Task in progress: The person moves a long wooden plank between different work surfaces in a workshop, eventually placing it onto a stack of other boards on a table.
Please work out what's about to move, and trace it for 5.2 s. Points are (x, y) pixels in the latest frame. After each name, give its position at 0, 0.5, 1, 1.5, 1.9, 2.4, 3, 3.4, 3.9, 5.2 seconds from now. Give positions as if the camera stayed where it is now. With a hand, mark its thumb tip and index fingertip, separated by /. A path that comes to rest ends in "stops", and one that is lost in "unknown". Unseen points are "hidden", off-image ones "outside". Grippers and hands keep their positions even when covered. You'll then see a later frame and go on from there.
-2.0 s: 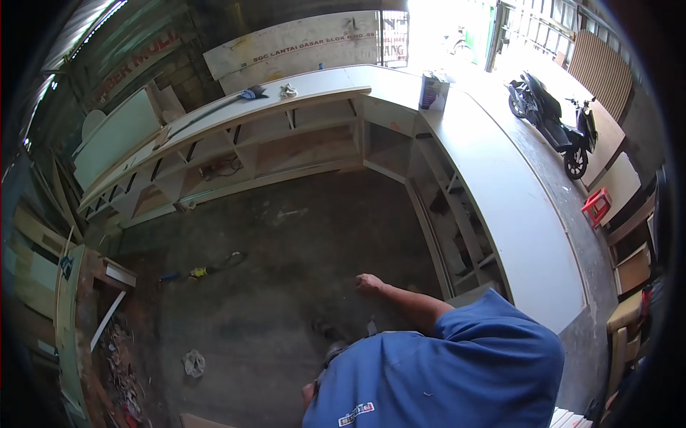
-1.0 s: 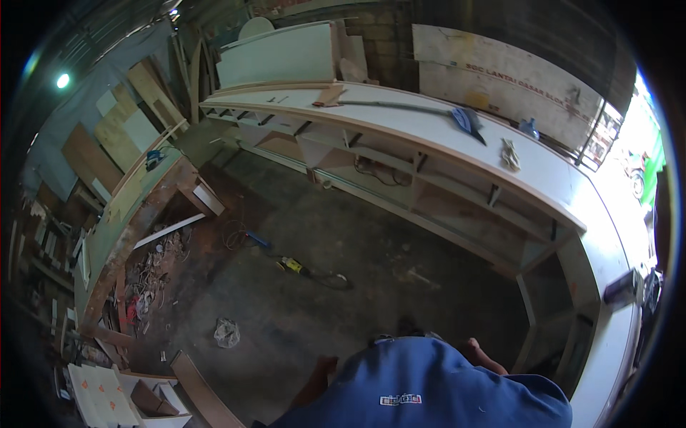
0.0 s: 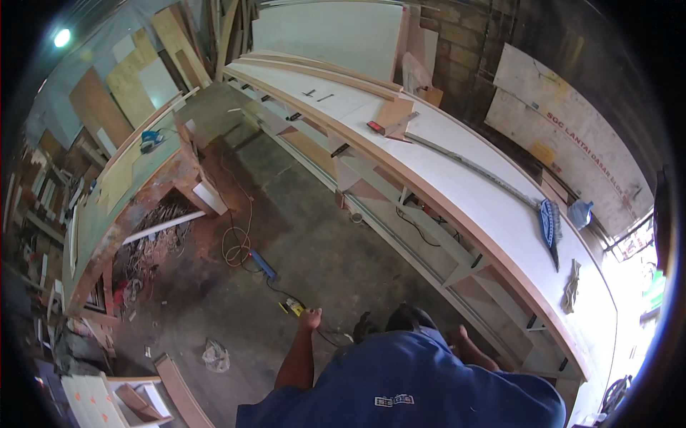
long reddish-brown wooden plank: (313, 74) (313, 74) (313, 74) (313, 74) (313, 74) (298, 76) (274, 67) (265, 88) (287, 99) (375, 233)
left hand: (322, 310)/(316, 312) (304, 298)/(301, 305) (286, 247)/(286, 253) (233, 195)/(230, 199) (234, 173)/(234, 180) (222, 150)/(222, 156) (236, 80)/(238, 84) (257, 66)/(259, 72) (276, 62)/(279, 68) (469, 129)/(480, 145)
right hand: (446, 342)/(447, 339) (372, 208)/(376, 211) (293, 130)/(296, 133) (297, 93)/(299, 96) (304, 78)/(307, 77) (304, 78)/(310, 73) (275, 66)/(282, 64) (251, 78)/(258, 77) (253, 110)/(250, 115) (208, 364)/(208, 364)

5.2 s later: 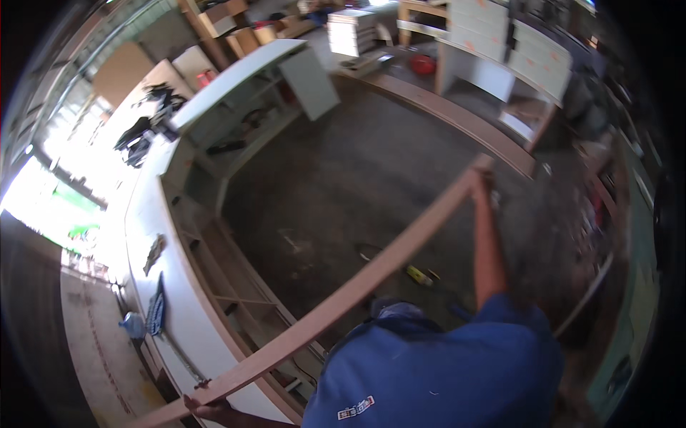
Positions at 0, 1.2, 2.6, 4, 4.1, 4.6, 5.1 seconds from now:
long reddish-brown wooden plank: (309, 327) (214, 165) (222, 126) (250, 109) (243, 115) (224, 125) (225, 124)
left hand: (184, 403)/(183, 390) (165, 166)/(173, 167) (205, 122)/(208, 128) (211, 120)/(214, 122) stops
right hand: (471, 170)/(474, 172) (398, 76)/(400, 81) (294, 53)/(300, 58) stops

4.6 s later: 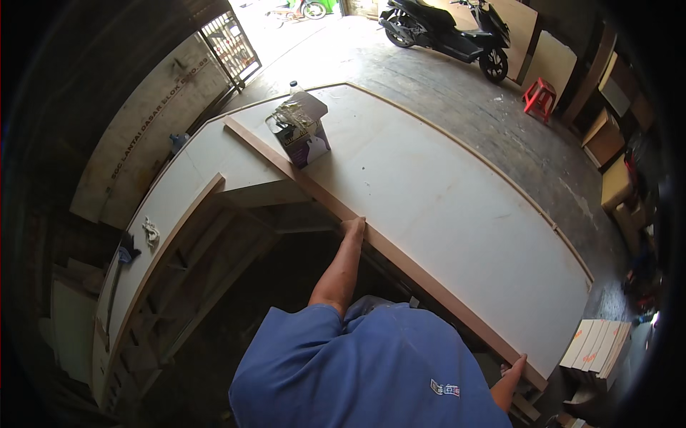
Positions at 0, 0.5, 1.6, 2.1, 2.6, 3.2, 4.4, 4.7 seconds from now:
long reddish-brown wooden plank: (371, 235) (375, 237) (418, 279) (431, 284) (407, 268) (316, 237) (111, 381) (104, 389)
left hand: (364, 216)/(355, 218) (365, 216)/(355, 218) (340, 204)/(344, 211) (343, 207)/(345, 213) (358, 202)/(358, 207) (280, 241)/(289, 241) (107, 385)/(110, 374) (104, 399)/(106, 385)
right hand: (522, 351)/(510, 358) (524, 353)/(510, 362) (513, 353)/(507, 362) (516, 351)/(508, 359) (513, 348)/(510, 355) (558, 339)/(551, 337) (130, 314)/(132, 308) (129, 363)/(135, 360)

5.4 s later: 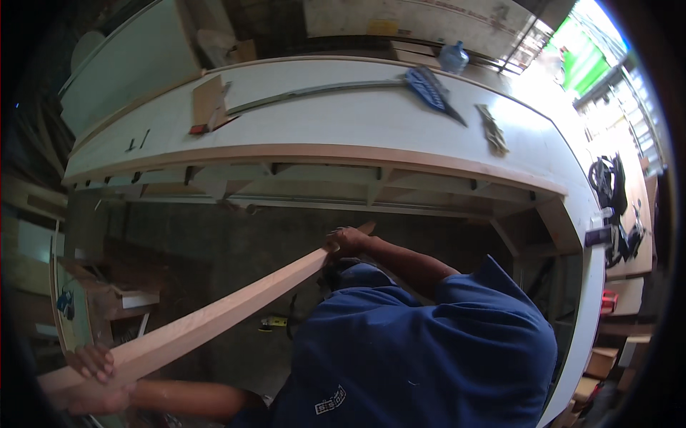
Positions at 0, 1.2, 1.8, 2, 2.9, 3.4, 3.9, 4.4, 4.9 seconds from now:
long reddish-brown wooden plank: (150, 353) (28, 292) (18, 240) (18, 229) (18, 214) (15, 225) (20, 239) (20, 252) (22, 259)
right hand: (331, 259)/(330, 248) (166, 209)/(170, 206) (84, 194)/(87, 193) (70, 195)/(73, 195) (69, 209)/(71, 210) (66, 212)/(67, 212) (59, 222)/(61, 221) (52, 236)/(56, 237) (47, 279)/(52, 278)

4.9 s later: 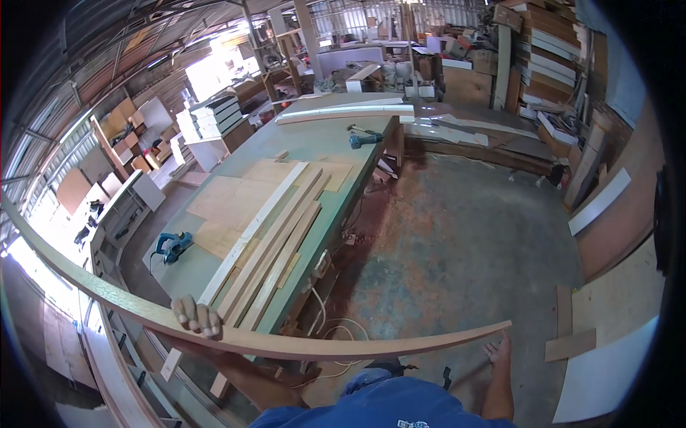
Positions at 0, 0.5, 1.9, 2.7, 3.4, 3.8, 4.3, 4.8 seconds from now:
long reddish-brown wooden plank: (209, 334) (256, 285) (246, 242) (246, 225) stops
left hand: (151, 325)/(182, 320) (202, 240)/(223, 241) (214, 251)/(219, 252) (195, 277)/(201, 284) (193, 285)/(199, 293) (228, 260)/(220, 270) (237, 257)/(220, 264) (236, 257)/(219, 264)
right hand: (506, 329)/(501, 339) (484, 259)/(483, 266) (383, 129)/(382, 132) (314, 149)/(316, 152) (298, 165)/(300, 165) stops

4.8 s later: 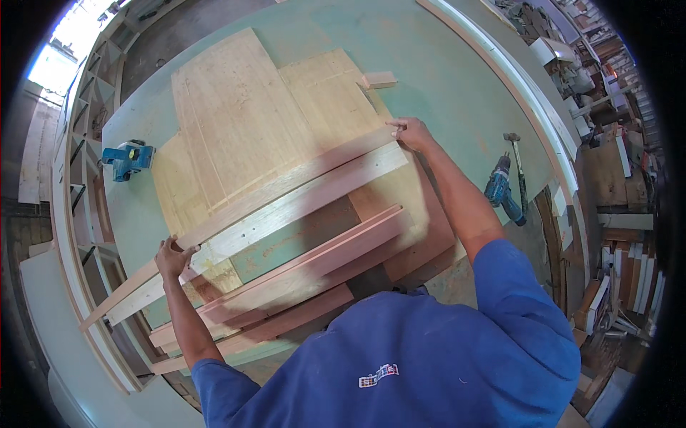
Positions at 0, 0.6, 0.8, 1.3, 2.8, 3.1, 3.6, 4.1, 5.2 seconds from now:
long reddish-brown wooden plank: (228, 216) (204, 232) (203, 233) (211, 227) (265, 191) (268, 190) (268, 187) (266, 189) (246, 208)
left hand: (197, 250)/(174, 240) (202, 248)/(177, 240) (202, 248)/(178, 240) (215, 245)/(181, 229) (290, 200)/(270, 178) (284, 196)/(267, 179) (283, 197)/(266, 182) (284, 197)/(267, 181) (293, 195)/(265, 177)
right hand: (395, 136)/(390, 124) (403, 132)/(392, 120) (402, 131)/(393, 119) (400, 133)/(392, 120) (396, 149)/(391, 143) (396, 149)/(390, 143) (397, 150)/(391, 143) (396, 150)/(388, 143) (365, 169)/(364, 139)

